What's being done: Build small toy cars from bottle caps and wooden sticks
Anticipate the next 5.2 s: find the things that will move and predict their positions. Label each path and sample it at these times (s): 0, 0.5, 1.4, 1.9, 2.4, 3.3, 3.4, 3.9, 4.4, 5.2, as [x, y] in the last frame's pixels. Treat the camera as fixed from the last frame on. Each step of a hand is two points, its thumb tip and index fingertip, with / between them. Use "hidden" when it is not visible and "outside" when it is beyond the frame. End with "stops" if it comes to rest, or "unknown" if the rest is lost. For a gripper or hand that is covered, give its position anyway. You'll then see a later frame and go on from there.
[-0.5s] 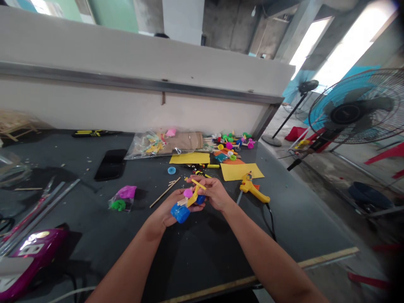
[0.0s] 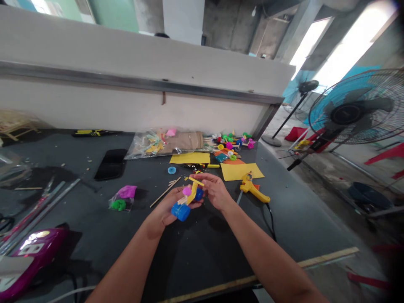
toy vehicle with blue bottle-cap wheels: [187, 200] [171, 186] [164, 182] [165, 182] [166, 180] [169, 179] [169, 179] [170, 179] [169, 179] [167, 182]
black and yellow shears: [202, 167] [202, 167] [199, 170] [206, 170] [200, 209] [191, 200] [191, 200] [191, 200] [190, 200] [208, 200]
left hand: [193, 187]/[197, 187] [167, 178]/[172, 173] [153, 176]/[158, 171] [154, 175]/[154, 170] [160, 173]/[154, 165] [166, 174]/[159, 166] [166, 174]/[159, 166] [166, 174]/[160, 166] [166, 174]/[160, 166] [154, 171]/[162, 168]
right hand: [202, 182]/[197, 177] [242, 157]/[243, 155] [203, 181]/[205, 166] [213, 171]/[205, 176] [206, 224]/[204, 213] [196, 216]/[197, 204] [196, 215]/[198, 204] [197, 216]/[198, 204] [196, 216]/[199, 204] [208, 211]/[206, 202]

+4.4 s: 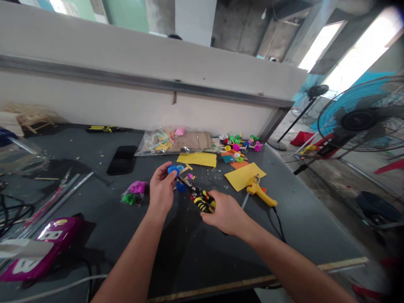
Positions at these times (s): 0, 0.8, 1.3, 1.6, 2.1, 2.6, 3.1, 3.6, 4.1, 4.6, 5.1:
toy vehicle with blue bottle-cap wheels: [180, 177] [176, 179] [177, 186] [179, 186] [180, 186] [179, 186] [179, 181] [186, 181] [200, 180] [205, 179] [204, 180]
black and yellow shears: [199, 198] [218, 199] [214, 197] [213, 195] [214, 195] [215, 195] [226, 173] [224, 169] stops
left hand: [177, 171]/[171, 163] [164, 168]/[173, 165] [174, 171]/[180, 163] [176, 173]/[184, 164] [177, 174]/[184, 167] [177, 175]/[183, 166] [168, 170]/[177, 164] [173, 174]/[176, 167] [187, 175]/[188, 168] [200, 184]/[196, 172] [198, 185]/[195, 173]
right hand: [205, 214]/[207, 202] [217, 209]/[215, 201] [226, 215]/[220, 195] [223, 212]/[220, 193] [226, 210]/[221, 193] [226, 210]/[223, 188] [222, 177]/[232, 177] [197, 191]/[200, 183] [202, 189]/[207, 182] [214, 189]/[216, 173] [213, 190]/[215, 174]

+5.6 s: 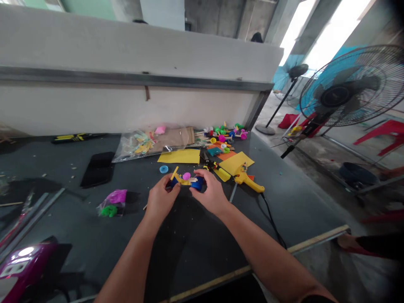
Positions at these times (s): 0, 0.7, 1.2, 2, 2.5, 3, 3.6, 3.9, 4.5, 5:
toy vehicle with blue bottle-cap wheels: [186, 180] [185, 180] [184, 182] [181, 184] [183, 189] [188, 184] [188, 193] [188, 193] [187, 194] [190, 191]
right hand: [194, 189]/[194, 173] [194, 189]/[194, 173] [194, 190]/[193, 175] [189, 197]/[187, 179] [186, 188]/[183, 191] [190, 186]/[188, 186] [187, 192]/[185, 196] [186, 194]/[185, 197] [187, 195]/[185, 199] [190, 191]/[187, 194]

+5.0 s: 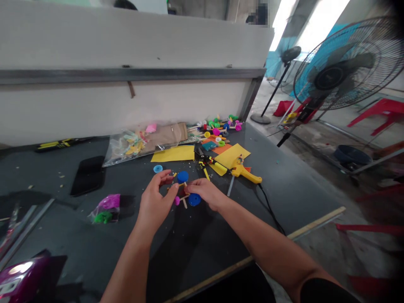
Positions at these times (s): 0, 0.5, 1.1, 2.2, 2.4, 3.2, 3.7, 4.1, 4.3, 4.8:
toy vehicle with blue bottle-cap wheels: [185, 189] [188, 181] [185, 189] [185, 197] [184, 196] [187, 198] [187, 201] [187, 200] [189, 202] [190, 203]
left hand: [176, 184]/[171, 172] [174, 181]/[172, 174] [179, 184]/[178, 181] [178, 193]/[181, 188] [177, 192]/[180, 188] [176, 193]/[179, 184] [176, 194]/[181, 190] [177, 193]/[181, 192] stops
right hand: [185, 189]/[182, 193] [189, 178]/[185, 183] [184, 186]/[183, 191] [183, 194]/[179, 203] [183, 193]/[178, 204] [183, 195]/[180, 206] [181, 197]/[179, 211] [181, 198]/[178, 210] [180, 200]/[179, 207] [182, 200]/[181, 208]

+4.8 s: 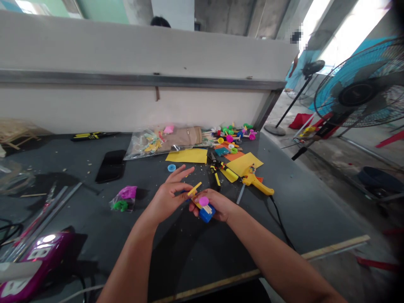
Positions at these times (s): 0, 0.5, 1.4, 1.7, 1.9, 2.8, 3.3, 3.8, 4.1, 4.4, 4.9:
toy vehicle with blue bottle-cap wheels: [201, 203] [200, 202] [206, 182] [207, 182] [206, 183] [196, 181] [165, 175] [160, 169] [147, 163] [151, 165] [151, 165]
left hand: [191, 191]/[196, 194] [191, 191]/[196, 191] [195, 184]/[195, 182] [199, 188]/[199, 185] [199, 189]/[200, 186] [192, 188]/[193, 183] [167, 178]/[167, 176] [160, 178]/[159, 175] [169, 184]/[165, 179] [183, 191]/[184, 186] [191, 195]/[193, 200]
right hand: [194, 199]/[192, 206] [195, 195]/[193, 207] [203, 179]/[200, 180] [206, 177]/[201, 178] [202, 180]/[199, 179] [200, 179]/[197, 179] [178, 170]/[175, 171] [163, 175]/[164, 166] [155, 168]/[152, 158] [166, 163]/[160, 154] [185, 178]/[183, 178]

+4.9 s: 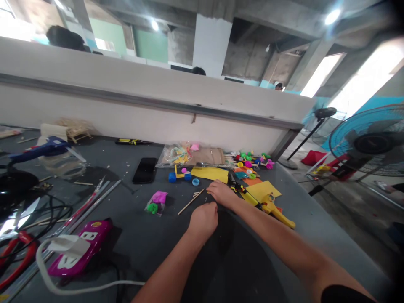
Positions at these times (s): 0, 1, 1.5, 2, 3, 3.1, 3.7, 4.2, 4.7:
long thin wooden stick: [191, 202] [191, 202] [191, 203] [193, 201] [203, 194] stops
short wooden stick piece: [196, 193] [192, 188] hidden hidden [194, 187] [194, 187] [195, 187] [202, 179] [197, 183]
left hand: [217, 210]/[218, 215] [194, 187]/[195, 190] [185, 183]/[187, 191] [191, 186]/[191, 188] [200, 186]/[199, 188] [201, 186]/[199, 188] [199, 186]/[199, 190] [193, 183]/[191, 189] [196, 184]/[196, 189]
right hand: [209, 193]/[206, 193] [195, 187]/[192, 187] [196, 194]/[195, 195] [200, 195]/[199, 193] [197, 183]/[196, 184] [198, 183]/[197, 183] [198, 186]/[197, 185] [205, 177]/[204, 178] [201, 185]/[198, 182]

